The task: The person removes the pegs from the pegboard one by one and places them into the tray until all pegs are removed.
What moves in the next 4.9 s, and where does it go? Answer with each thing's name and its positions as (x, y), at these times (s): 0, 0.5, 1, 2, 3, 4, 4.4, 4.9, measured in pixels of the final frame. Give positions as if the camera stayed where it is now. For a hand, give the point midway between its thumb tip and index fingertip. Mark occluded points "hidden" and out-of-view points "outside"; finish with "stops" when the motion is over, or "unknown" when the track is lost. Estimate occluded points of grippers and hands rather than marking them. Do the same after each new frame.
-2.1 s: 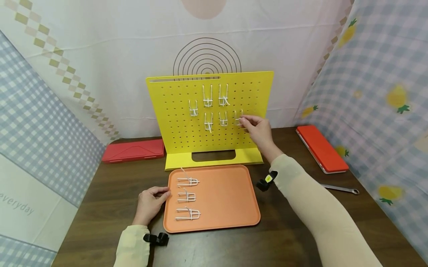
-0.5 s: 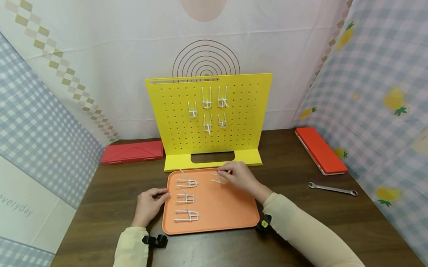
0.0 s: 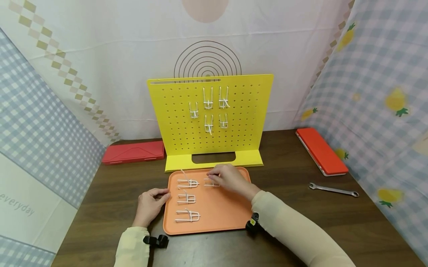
right hand: (210, 176) (209, 175) (209, 174) (208, 174) (213, 169) (230, 109) (227, 106) (225, 106)

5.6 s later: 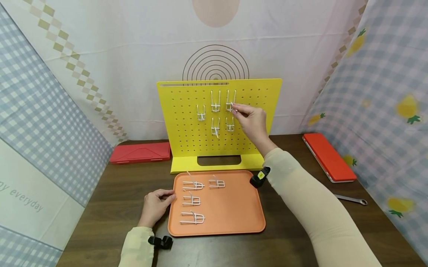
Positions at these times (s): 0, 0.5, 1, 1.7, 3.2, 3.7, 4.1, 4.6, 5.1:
long white wire peg hook: (231, 103) (231, 103) (230, 103) (231, 102) (239, 156) (233, 173) (222, 190) (218, 196) (216, 199)
right hand: (233, 108) (233, 108) (234, 109) (236, 108) (251, 158) (245, 169) (228, 180) (219, 184) (216, 187)

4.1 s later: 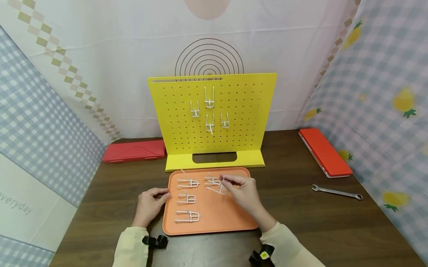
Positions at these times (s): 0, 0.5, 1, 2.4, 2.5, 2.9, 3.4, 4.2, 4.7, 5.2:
long white wire peg hook: (217, 188) (213, 195) stops
right hand: (223, 178) (214, 183) (211, 185) (212, 184) (213, 184) (214, 184) (214, 184) (228, 162) (232, 139) (228, 130)

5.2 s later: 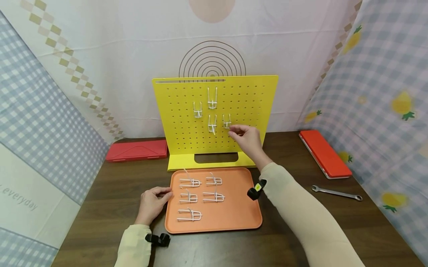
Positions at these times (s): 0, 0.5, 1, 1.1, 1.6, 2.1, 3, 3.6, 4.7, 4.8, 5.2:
small white wire peg hook: (227, 122) (227, 123) (227, 123) (227, 123) (227, 122) (227, 121) (247, 155) (240, 186) (216, 213) stops
right hand: (230, 130) (227, 126) (226, 126) (226, 126) (227, 126) (227, 126) (251, 160) (248, 187) (216, 207) (216, 207) (219, 204)

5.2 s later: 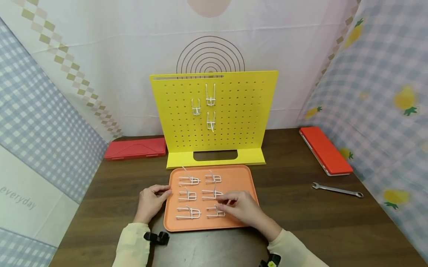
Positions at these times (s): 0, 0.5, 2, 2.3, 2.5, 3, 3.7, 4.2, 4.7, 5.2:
white wire peg hook: (211, 122) (211, 122) (211, 122) (211, 122) (211, 123) (211, 122) (211, 123) (214, 126) (235, 144) (246, 161)
right hand: (218, 202) (233, 186) (216, 135) (213, 131) (212, 131) (212, 132) (212, 133) (218, 136) (241, 153) (256, 167)

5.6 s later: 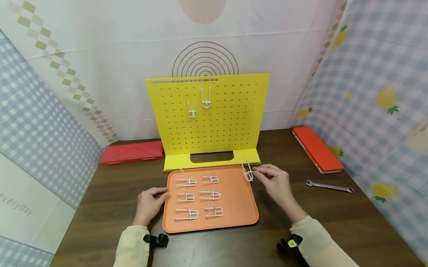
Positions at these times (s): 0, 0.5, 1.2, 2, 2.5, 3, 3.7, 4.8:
white wire peg hook: (248, 173) (241, 175) (235, 176) (233, 178) stops
right hand: (255, 171) (250, 168) (242, 165) (236, 166) (235, 166) (236, 166) (236, 167) (209, 131)

